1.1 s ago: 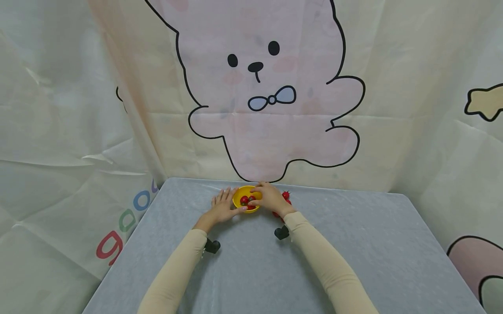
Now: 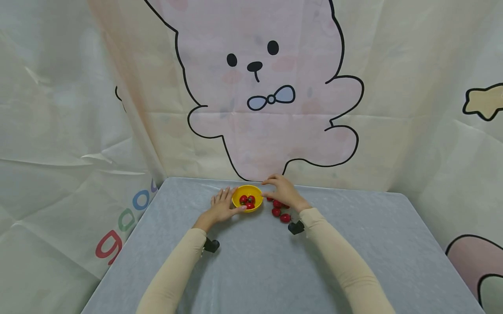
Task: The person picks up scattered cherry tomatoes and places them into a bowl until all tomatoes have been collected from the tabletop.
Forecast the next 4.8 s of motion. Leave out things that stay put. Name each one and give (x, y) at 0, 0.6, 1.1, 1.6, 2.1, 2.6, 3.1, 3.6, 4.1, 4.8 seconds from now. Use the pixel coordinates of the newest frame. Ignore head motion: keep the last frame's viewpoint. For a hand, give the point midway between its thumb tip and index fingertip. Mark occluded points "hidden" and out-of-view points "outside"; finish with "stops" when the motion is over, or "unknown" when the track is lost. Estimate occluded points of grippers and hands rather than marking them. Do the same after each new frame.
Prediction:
red cherry tomato: (286, 205) (286, 205) (286, 205) (287, 203) (287, 202) (289, 194) (286, 190) (281, 188) (271, 188) (261, 189)
right hand: (265, 191) (283, 194) (289, 201) (289, 204) (289, 204) (290, 196) (289, 193) (283, 191) (274, 190) (263, 192)

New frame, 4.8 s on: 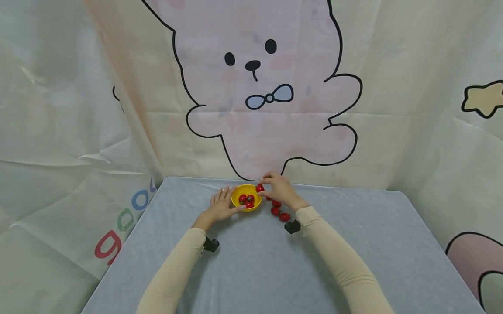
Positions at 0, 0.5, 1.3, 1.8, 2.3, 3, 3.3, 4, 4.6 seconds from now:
red cherry tomato: (260, 188) (257, 193) (256, 195) (255, 200) stops
right hand: (262, 191) (258, 195) (257, 198) (257, 197) (256, 195) (257, 195) (264, 191) (284, 193) (284, 196)

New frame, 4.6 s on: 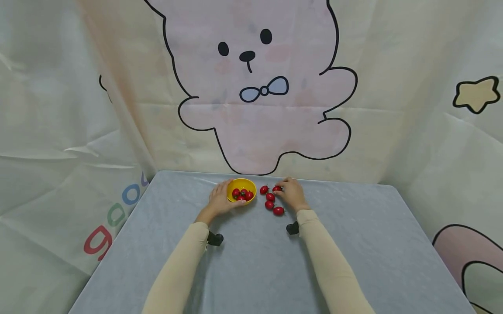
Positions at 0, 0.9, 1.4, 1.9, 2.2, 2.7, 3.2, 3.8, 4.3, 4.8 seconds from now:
red cherry tomato: (277, 188) (277, 189) (277, 190) (277, 190) (277, 188) (275, 185) (273, 182) (266, 178) (256, 177) (248, 177)
right hand: (278, 190) (277, 191) (279, 191) (279, 192) (279, 190) (278, 186) (276, 183) (268, 179) (258, 178) (250, 179)

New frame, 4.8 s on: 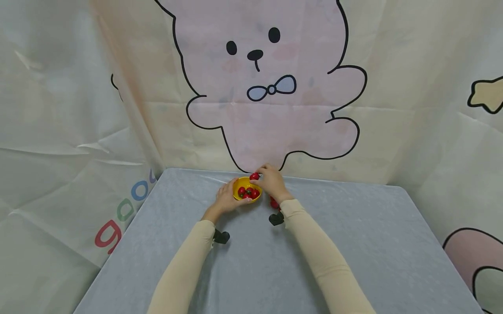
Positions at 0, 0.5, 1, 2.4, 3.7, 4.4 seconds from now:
red cherry tomato: (255, 176) (249, 180) (247, 181) stops
right hand: (256, 178) (250, 181) (249, 182) (257, 177) (284, 199) (286, 212)

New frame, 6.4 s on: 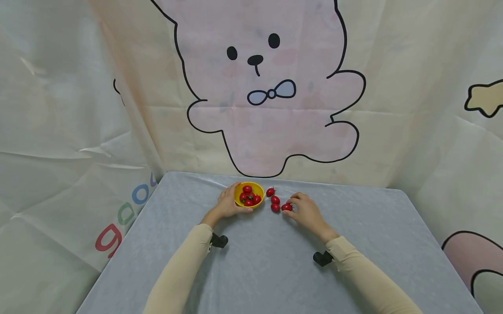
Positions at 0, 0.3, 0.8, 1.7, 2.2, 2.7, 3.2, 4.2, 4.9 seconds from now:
small yellow bowl: (249, 195) (249, 195) (257, 201) (258, 206) (258, 205) (258, 206) (256, 205) stops
red cherry tomato: (251, 197) (250, 197) (258, 202) (260, 207) (260, 207) (260, 207) (258, 206) stops
red cherry tomato: (257, 199) (256, 200) (264, 205) (266, 211) (266, 211) (266, 211) (263, 211) stops
red cherry tomato: (247, 189) (246, 189) (255, 194) (258, 199) (258, 199) (258, 199) (255, 198) (251, 197) (251, 197)
red cherry tomato: (287, 208) (287, 207) (286, 204) (275, 199) (268, 198) (268, 201) (265, 201) stops
left hand: (249, 196) (249, 196) (257, 201) (259, 206) (259, 206) (259, 206) (257, 205) stops
right hand: (289, 210) (289, 209) (288, 205) (277, 200) (268, 200) (268, 201) (277, 196) (271, 204) (280, 208)

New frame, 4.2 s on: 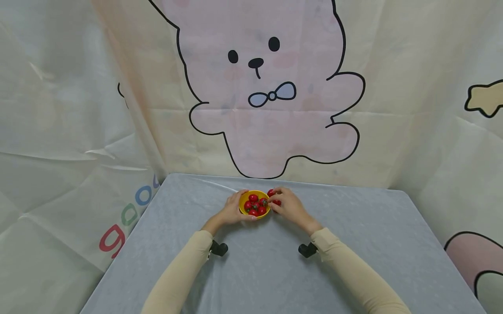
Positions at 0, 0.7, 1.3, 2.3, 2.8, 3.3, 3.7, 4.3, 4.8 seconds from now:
red cherry tomato: hidden (276, 208) (276, 210) (273, 196) (262, 195) (256, 195) (254, 197) stops
right hand: (272, 204) (281, 208) (281, 213) (276, 199) (266, 197) (260, 197) (258, 198) stops

